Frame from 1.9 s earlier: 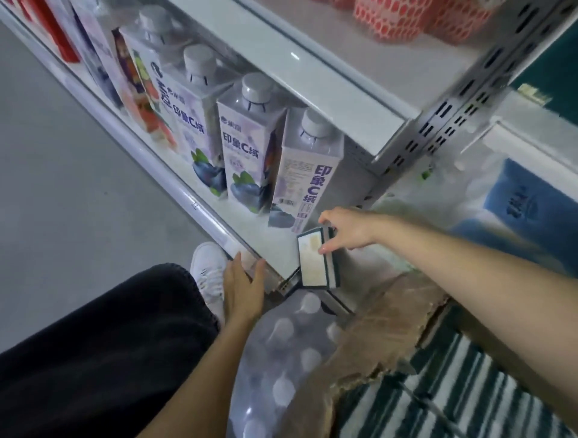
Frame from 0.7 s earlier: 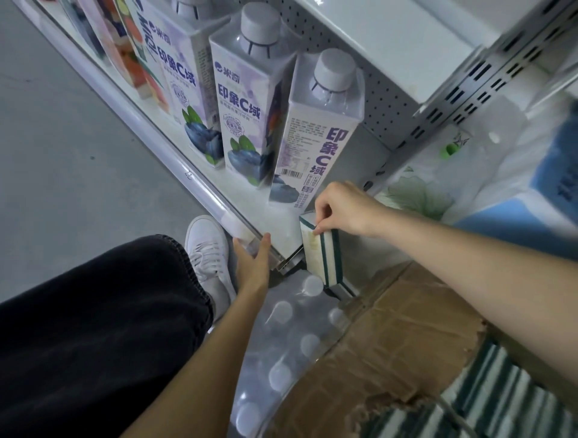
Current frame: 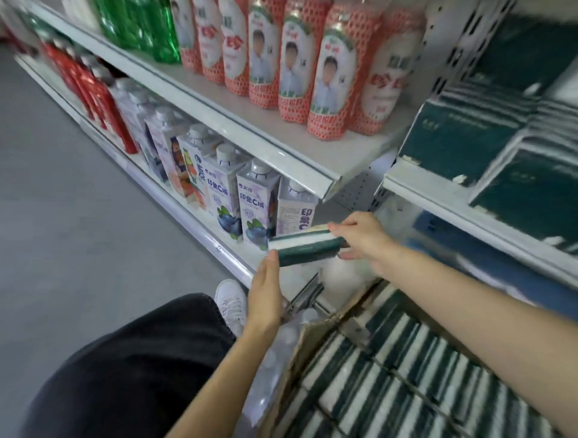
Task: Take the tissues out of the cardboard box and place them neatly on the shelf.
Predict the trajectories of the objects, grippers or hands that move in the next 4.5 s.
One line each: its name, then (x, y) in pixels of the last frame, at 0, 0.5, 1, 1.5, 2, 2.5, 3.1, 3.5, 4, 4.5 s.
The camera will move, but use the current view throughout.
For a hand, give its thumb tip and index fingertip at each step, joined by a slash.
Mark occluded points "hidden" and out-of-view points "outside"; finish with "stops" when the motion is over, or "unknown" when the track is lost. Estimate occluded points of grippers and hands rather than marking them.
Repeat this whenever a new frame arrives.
dark green tissue pack: (305, 247) (429, 145) (442, 147) (438, 161) (448, 156) stops
dark green tissue pack: (381, 309) (381, 309) (381, 309) (381, 309) (381, 309) (381, 309) (367, 323) (368, 332) (432, 329) (534, 233)
left hand: (273, 246)/(275, 247) (386, 121)/(399, 114) (401, 119)/(410, 123) (403, 150)/(404, 146) (405, 165)/(382, 143) (390, 284)/(373, 261) (413, 277)/(395, 264) (415, 279)/(396, 262) (422, 276)/(432, 267) (525, 236)/(482, 173)
right hand: (327, 222)/(336, 228) (454, 161)/(504, 125) (473, 137)/(517, 126) (458, 178)/(476, 114) (473, 168)/(505, 101) (419, 326)/(423, 291) (372, 313)/(387, 293) (390, 320)/(401, 327) (478, 311)/(491, 335) outside

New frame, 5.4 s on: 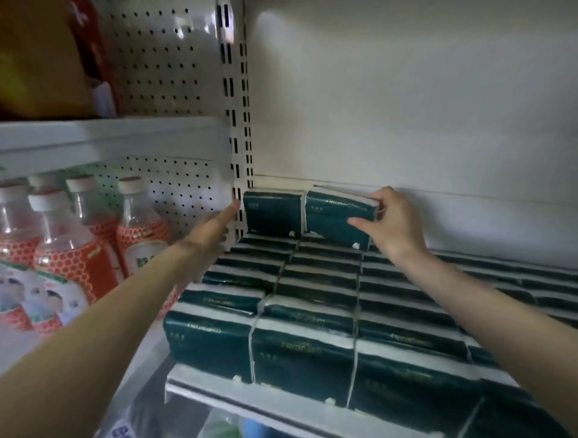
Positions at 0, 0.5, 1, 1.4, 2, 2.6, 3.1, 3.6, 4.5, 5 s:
left hand: (246, 192)/(235, 207) (269, 197)/(261, 199) (250, 197)/(222, 191) (230, 250)/(219, 233) outside outside outside outside outside outside/(272, 419)
right hand: (348, 216)/(365, 198) (346, 204)/(358, 187) (347, 197)/(366, 173) (280, 289)/(292, 248) outside outside outside outside outside outside/(444, 386)

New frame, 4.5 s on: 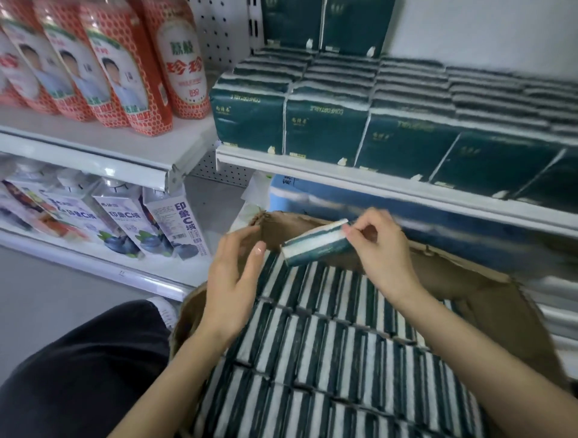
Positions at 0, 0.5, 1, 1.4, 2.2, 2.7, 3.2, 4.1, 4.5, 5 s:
dark green tissue pack: (316, 243) (384, 110) (455, 22) (467, 1) (423, 32) stops
dark green tissue pack: (329, 291) (329, 291) (329, 291) (329, 291) (329, 291) (329, 291) (329, 291) (329, 291) (308, 287) (316, 284)
left hand: (258, 244)/(262, 229) (342, 123)/(324, 76) outside outside outside (366, 57)/(343, 39) (259, 240)/(241, 224) (268, 268)/(247, 237) (267, 267)/(245, 236) (271, 270)/(252, 233)
right hand: (344, 223)/(354, 235) (400, 129)/(448, 69) outside outside (455, 9)/outside (403, 55)/(408, 14) (300, 261)/(308, 236) (296, 281)/(312, 260) (306, 272)/(313, 264) (321, 259)/(328, 263)

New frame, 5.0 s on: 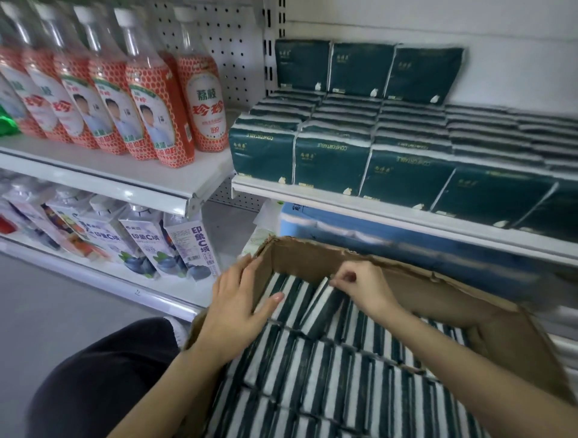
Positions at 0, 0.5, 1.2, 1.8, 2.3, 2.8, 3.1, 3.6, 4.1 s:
dark green tissue pack: (322, 308) (364, 226) (542, 101) (481, 90) (492, 80) stops
left hand: (279, 292)/(262, 257) (384, 245)/(335, 191) (499, 72)/(462, 51) (458, 63)/(440, 41) (470, 72)/(454, 41) (375, 79)/(353, 37) (284, 197)/(263, 170) (266, 284)/(248, 262) (273, 287)/(251, 261)
right hand: (327, 283)/(334, 287) (423, 201)/(430, 208) outside (512, 75)/(529, 57) (519, 65)/(554, 34) (401, 43)/(413, 8) (305, 189)/(305, 174) (296, 304)/(310, 280) (293, 297)/(309, 280)

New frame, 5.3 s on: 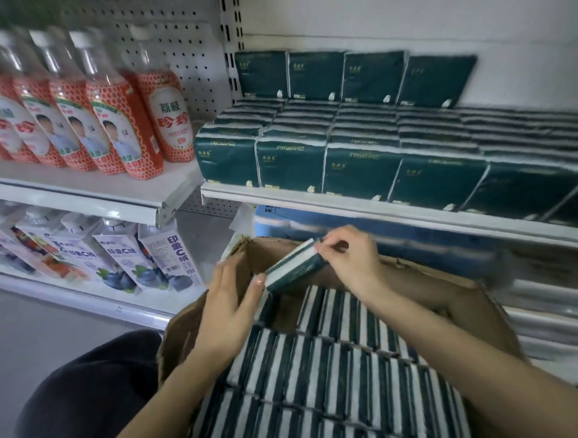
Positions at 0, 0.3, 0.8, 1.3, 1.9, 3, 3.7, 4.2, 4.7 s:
dark green tissue pack: (294, 266) (383, 166) (563, 50) (531, 64) (501, 83) stops
left hand: (261, 273)/(249, 251) (345, 171)/(333, 148) (528, 19)/(484, 31) (471, 30)/(448, 28) (457, 58)/(440, 49) (264, 192)/(255, 179) (224, 291)/(220, 288) (229, 280)/(230, 284) (227, 278)/(229, 290)
right hand: (315, 244)/(320, 250) (426, 145)/(431, 154) outside (542, 59)/(568, 41) (516, 75)/(539, 55) (287, 182)/(282, 149) (264, 302)/(278, 274) (253, 297)/(267, 274) (260, 295)/(273, 273)

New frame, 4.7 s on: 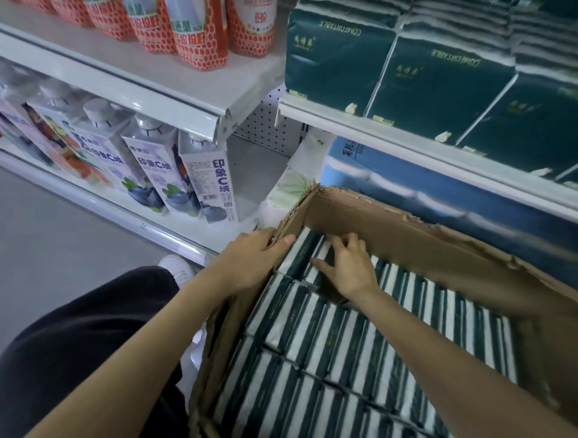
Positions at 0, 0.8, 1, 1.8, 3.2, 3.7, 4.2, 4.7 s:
dark green tissue pack: (318, 262) (318, 262) (317, 263) (336, 266) outside outside outside outside
left hand: (293, 232)/(286, 243) (293, 232)/(287, 241) (292, 231)/(286, 240) (296, 230)/(285, 221) unknown
right hand: (312, 254)/(329, 231) (313, 261)/(335, 235) (311, 264)/(331, 240) (355, 248)/(363, 257) outside outside outside outside

